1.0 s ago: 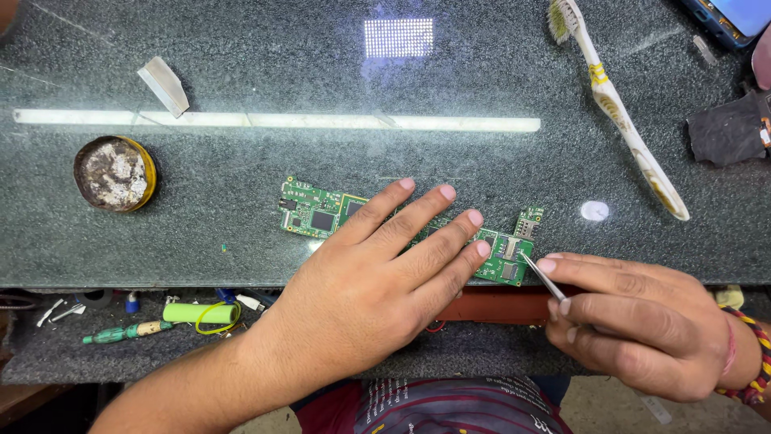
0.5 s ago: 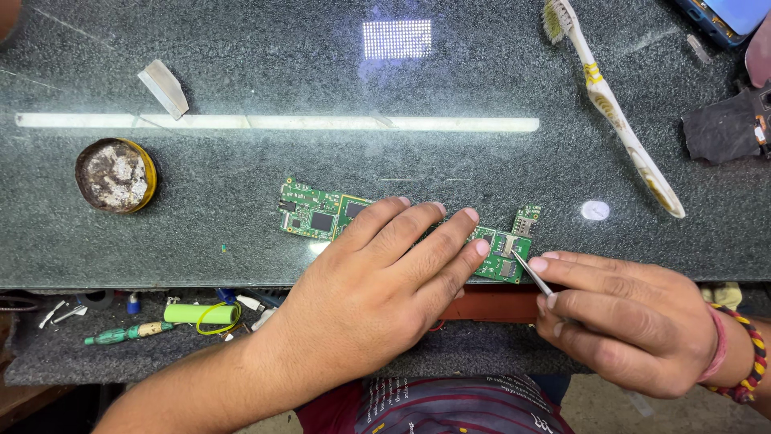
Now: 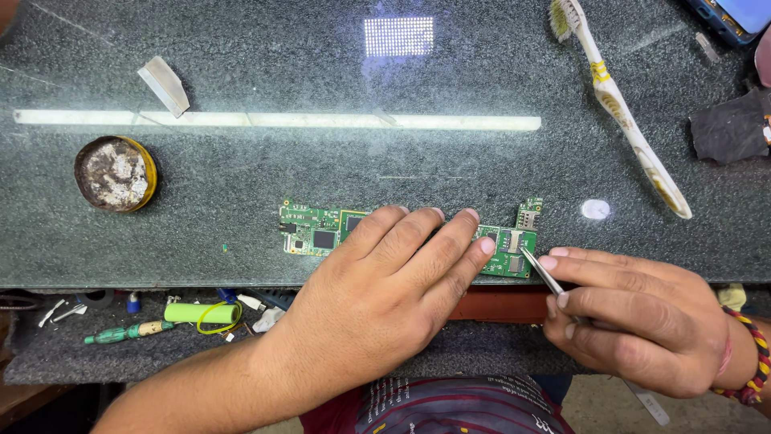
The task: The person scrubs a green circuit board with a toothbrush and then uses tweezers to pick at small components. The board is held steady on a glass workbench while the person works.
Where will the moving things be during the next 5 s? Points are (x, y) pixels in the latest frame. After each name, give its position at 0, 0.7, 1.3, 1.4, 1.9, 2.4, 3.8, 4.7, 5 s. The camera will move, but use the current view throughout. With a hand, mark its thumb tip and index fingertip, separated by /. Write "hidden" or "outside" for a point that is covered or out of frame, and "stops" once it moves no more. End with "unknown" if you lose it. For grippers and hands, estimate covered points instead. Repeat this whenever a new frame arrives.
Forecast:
green circuit board: (499, 250) (498, 248) (498, 246) (497, 246) (497, 246) (497, 246) (497, 246) (489, 239) (488, 229)
left hand: (448, 298)/(479, 236) (446, 296)/(481, 234) (448, 295)/(484, 234) (448, 295)/(484, 234) (449, 296)/(484, 235) (447, 296)/(482, 235) (445, 296)/(483, 234) (453, 296)/(464, 251) (466, 318)/(468, 256)
right hand: (546, 310)/(570, 318) (536, 319)/(559, 315) (534, 309)/(562, 313) (535, 308)/(563, 312) (534, 316)/(549, 308) (536, 317)/(567, 316) (536, 317)/(556, 308) (540, 315)/(560, 311) (540, 304)/(566, 309)

